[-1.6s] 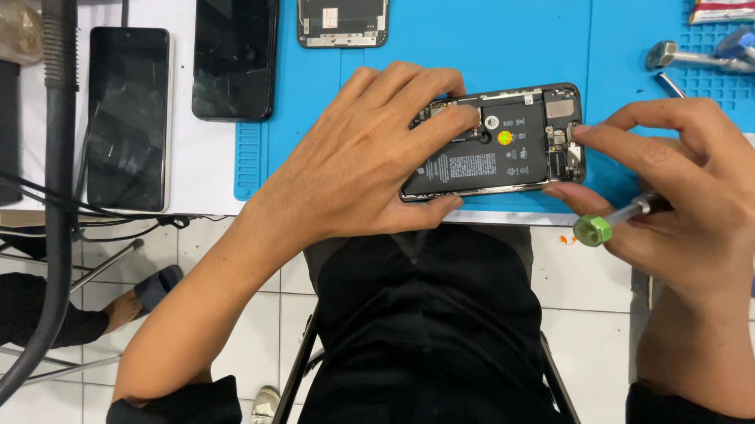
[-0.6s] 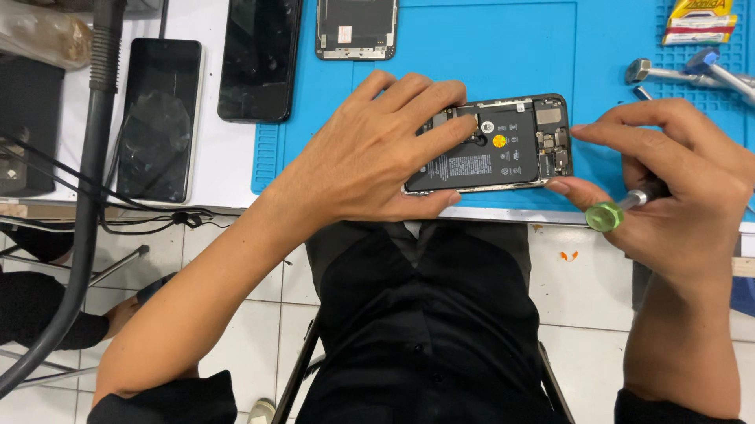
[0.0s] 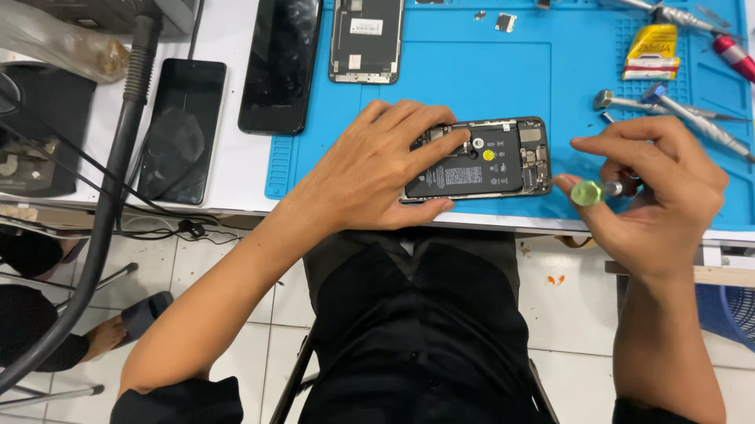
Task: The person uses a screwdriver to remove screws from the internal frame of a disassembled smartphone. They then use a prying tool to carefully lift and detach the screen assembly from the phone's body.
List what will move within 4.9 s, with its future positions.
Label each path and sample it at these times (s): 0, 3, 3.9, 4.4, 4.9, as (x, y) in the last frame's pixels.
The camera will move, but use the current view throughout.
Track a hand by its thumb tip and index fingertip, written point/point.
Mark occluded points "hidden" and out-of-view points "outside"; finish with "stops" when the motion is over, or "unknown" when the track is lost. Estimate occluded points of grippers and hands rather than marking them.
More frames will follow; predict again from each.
silver screwdriver with green cap: (613, 188) (562, 145) stops
black phone screen assembly: (366, 33) (586, 60) (468, 85) (472, 94) (471, 95)
left hand: (455, 202)/(464, 129) (366, 179)/(388, 142) (414, 93)/(403, 101) (418, 103)/(413, 105) (419, 103)/(413, 108)
right hand: (561, 170)/(579, 144) (639, 45)/(636, 39) (492, 129)/(452, 129) (477, 133)/(440, 130) (477, 137)/(441, 131)

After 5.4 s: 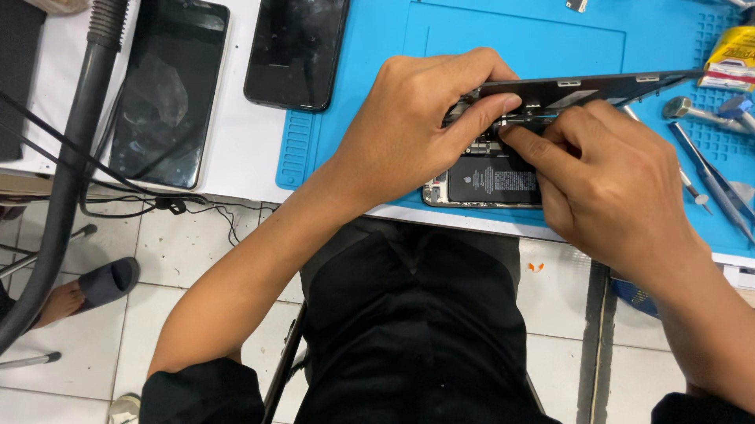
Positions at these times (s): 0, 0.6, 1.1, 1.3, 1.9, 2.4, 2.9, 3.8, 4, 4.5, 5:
black phone screen assembly: (576, 91) (576, 90) (574, 93) (573, 106) (571, 100) (566, 99) (559, 101) (546, 105) (549, 101) (552, 101) (556, 100)
right hand: (558, 138)/(507, 128) (551, 140)/(505, 128) (545, 145)/(505, 132) (534, 153)/(507, 135) (547, 154)/(507, 134) (567, 142)/(521, 125) (548, 141)/(510, 128) (511, 123)/(495, 129) (512, 125)/(497, 129) (509, 133)/(489, 134) (507, 146)/(481, 129)

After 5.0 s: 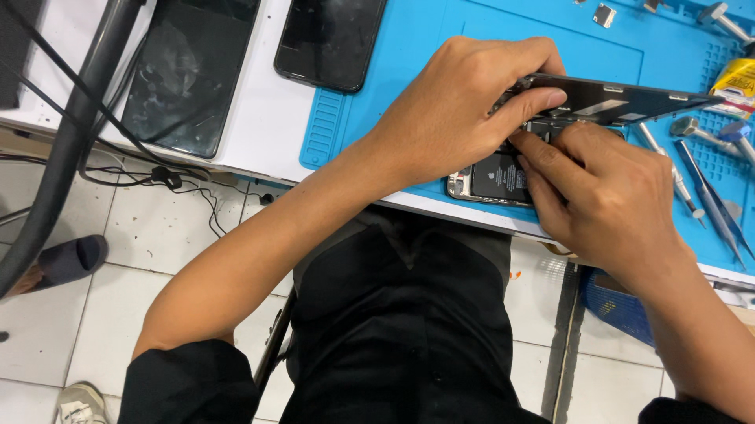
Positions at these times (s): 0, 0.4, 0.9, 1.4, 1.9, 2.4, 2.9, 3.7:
left hand: (563, 94)/(548, 97) (563, 97)/(550, 98) (560, 95)/(546, 96) (566, 95)/(548, 97) (562, 88)/(547, 93) (568, 91)/(555, 96) (566, 87)/(551, 99) (565, 111)/(557, 113)
right hand: (535, 146)/(512, 128) (544, 147)/(512, 129) (552, 144)/(516, 132) (553, 152)/(518, 133) (544, 149)/(523, 133) (558, 137)/(518, 121) (566, 138)/(523, 127) (535, 161)/(517, 160)

